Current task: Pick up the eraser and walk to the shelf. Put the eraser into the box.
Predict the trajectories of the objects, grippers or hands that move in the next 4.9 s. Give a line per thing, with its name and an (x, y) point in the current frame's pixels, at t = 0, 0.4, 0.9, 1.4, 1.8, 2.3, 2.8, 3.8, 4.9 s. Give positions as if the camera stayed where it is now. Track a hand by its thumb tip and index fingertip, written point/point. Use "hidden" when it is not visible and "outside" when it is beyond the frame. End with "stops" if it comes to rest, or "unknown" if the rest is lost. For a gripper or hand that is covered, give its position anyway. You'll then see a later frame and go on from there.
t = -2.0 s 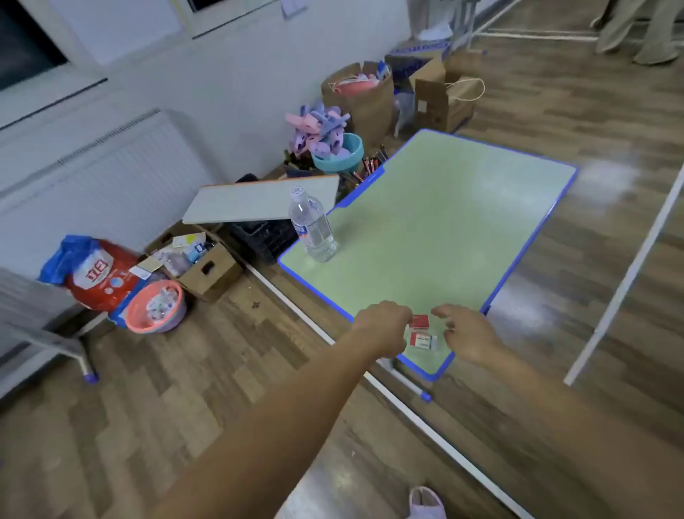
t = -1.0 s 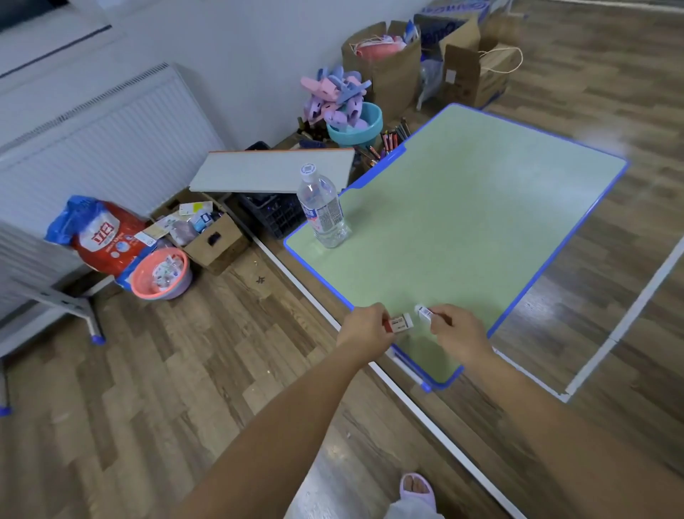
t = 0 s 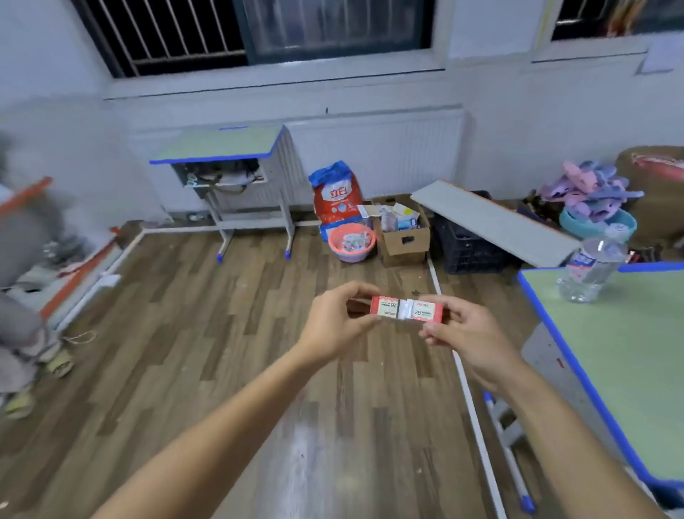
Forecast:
red and white eraser: (388, 307) (123, 365) outside hidden hidden hidden hidden hidden hidden
red and white eraser: (424, 310) (161, 351) outside outside hidden hidden hidden hidden hidden
left hand: (383, 318)/(383, 297) (132, 378)/(117, 354) outside unknown
right hand: (424, 330)/(417, 302) (180, 365)/(160, 344) outside outside unknown

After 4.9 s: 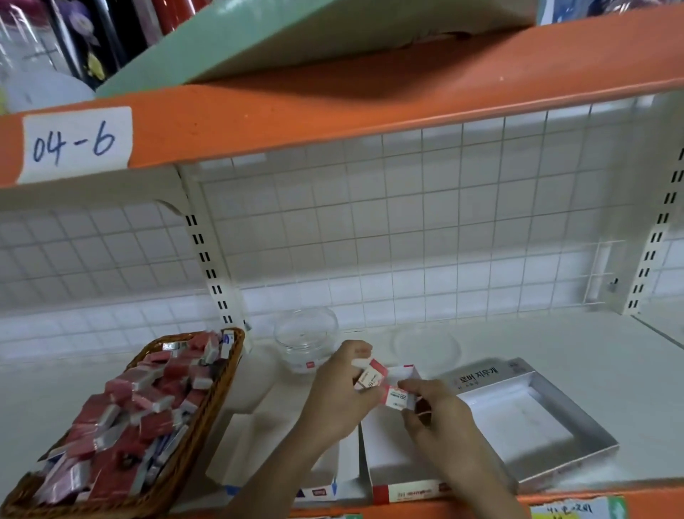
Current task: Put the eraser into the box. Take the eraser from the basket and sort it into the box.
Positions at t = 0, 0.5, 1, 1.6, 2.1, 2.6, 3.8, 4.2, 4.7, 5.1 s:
red and white eraser: (371, 376) (383, 388) (386, 389) (386, 389) (383, 390) (381, 389) (383, 389) (385, 391) (383, 393) (370, 396)
red and white eraser: (398, 398) (394, 416) (392, 419) (401, 386) (403, 395) (402, 376) (402, 383) (397, 390) (397, 393) (387, 395)
left hand: (387, 385)/(379, 349) (383, 383)/(389, 384) (372, 382)/(372, 382) (373, 384)/(377, 378) (377, 386)/(376, 374) (381, 385)/(380, 375) (379, 386)/(379, 375) (376, 385)/(381, 377) (375, 388)/(382, 380) (362, 367)/(371, 364)
right hand: (405, 409)/(389, 387) (408, 457)/(389, 417) (412, 447)/(399, 435) (420, 385)/(403, 383) (410, 414)/(418, 391) (402, 384)/(400, 377) (420, 384)/(409, 373) (411, 376)/(395, 368) (410, 383)/(391, 374) (387, 385)/(375, 373)

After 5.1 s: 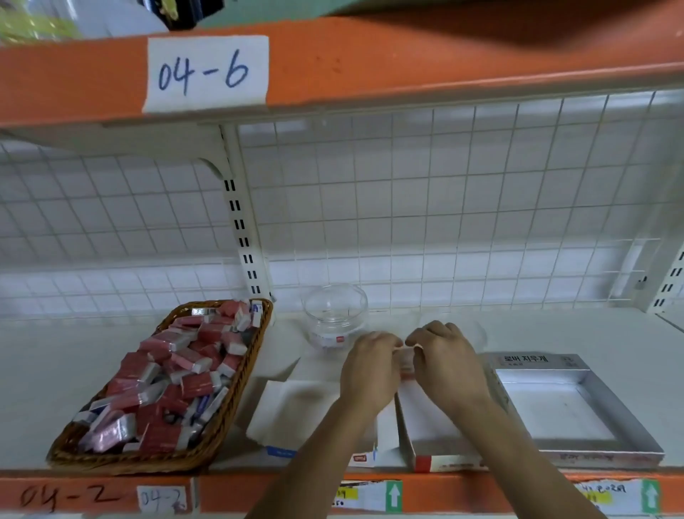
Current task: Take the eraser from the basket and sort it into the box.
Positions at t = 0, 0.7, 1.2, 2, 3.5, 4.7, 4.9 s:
red and white eraser: hidden hidden hidden (228, 333) (419, 367) (416, 382) (416, 381)
red and white eraser: hidden hidden (197, 373) (251, 334) (452, 371) (432, 379) (428, 380)
left hand: (396, 344)/(403, 342) (199, 360)/(191, 324) (184, 362)/(195, 342) (220, 327)/(233, 312) (424, 375)/(432, 359) (402, 374)/(404, 369) (405, 369)/(404, 368)
right hand: (422, 363)/(410, 351) (190, 378)/(184, 364) (201, 380)/(193, 377) (266, 332)/(251, 328) (462, 387)/(440, 353) (451, 392)/(435, 379) (443, 372)/(428, 356)

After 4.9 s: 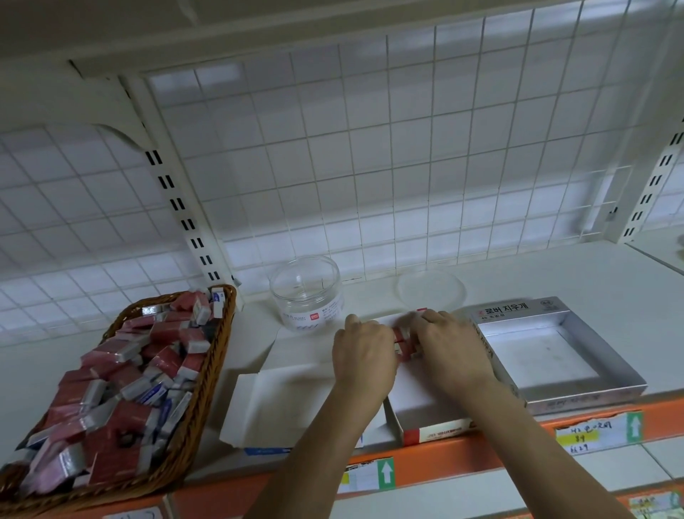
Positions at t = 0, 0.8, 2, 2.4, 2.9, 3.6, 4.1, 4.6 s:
red and white eraser: hidden hidden (180, 337) (242, 314) (338, 320) (389, 331) (403, 370) (406, 366)
red and white eraser: hidden hidden (207, 328) (267, 311) (380, 313) (427, 328) (430, 351) (424, 354)
left hand: (386, 338)/(385, 337) (272, 329)/(278, 309) (155, 344)/(162, 315) (236, 315)/(227, 306) (343, 330)/(345, 302) (412, 337)/(397, 328) (407, 341)/(414, 349) (398, 344)/(403, 339)
right hand: (426, 336)/(409, 321) (287, 340)/(270, 318) (208, 338)/(200, 321) (250, 317)/(260, 304) (369, 321)/(364, 293) (434, 344)/(422, 314) (446, 352)/(430, 337) (449, 383)/(432, 368)

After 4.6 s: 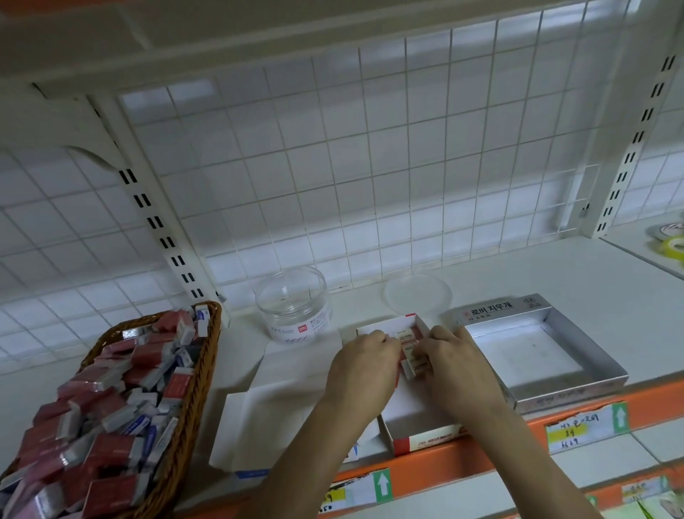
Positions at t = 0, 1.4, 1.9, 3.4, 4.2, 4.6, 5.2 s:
red and white eraser: hidden hidden hidden (118, 389) (278, 353) (369, 369) (400, 391)
red and white eraser: hidden hidden hidden (188, 375) (329, 351) (406, 356) (426, 381)
left hand: (387, 351)/(392, 346) (388, 360)/(388, 362) (297, 352)/(299, 326) (116, 395)/(109, 366) (285, 360)/(279, 338) (369, 376)/(377, 347) (391, 383)/(387, 362)
right hand: (440, 387)/(423, 374) (428, 359)/(416, 352) (312, 373)/(299, 346) (177, 380)/(159, 355) (320, 369)/(307, 344) (412, 371)/(392, 350) (447, 386)/(419, 362)

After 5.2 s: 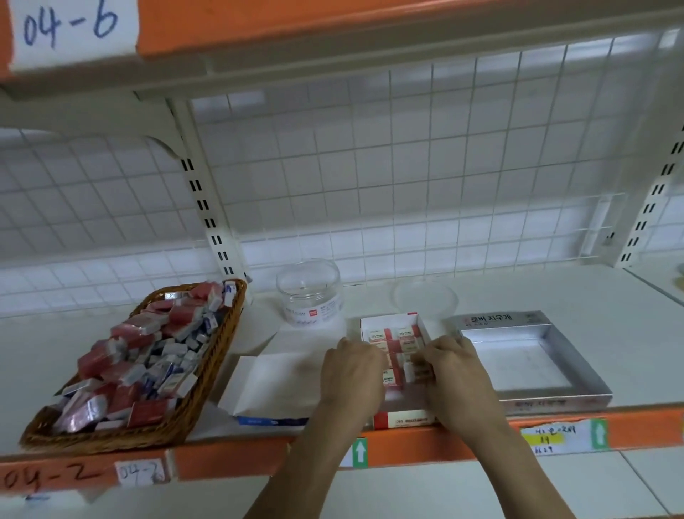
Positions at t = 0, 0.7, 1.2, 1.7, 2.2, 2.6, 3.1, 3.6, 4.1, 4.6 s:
left hand: (383, 369)/(383, 350) (376, 370)/(381, 361) (384, 367)/(386, 361) (390, 348)/(385, 351) (401, 347)/(393, 337) (401, 351)/(393, 339) (402, 353)/(397, 337) (407, 353)/(395, 338) (403, 356)/(392, 342) (407, 355)/(396, 339)
right hand: (432, 376)/(411, 353) (429, 363)/(411, 354) (428, 364)/(413, 362) (425, 366)/(418, 360) (415, 345)/(408, 326) (406, 342)/(405, 320) (410, 346)/(395, 322) (413, 320)/(400, 306) (409, 325)/(412, 323) (420, 332)/(395, 324)

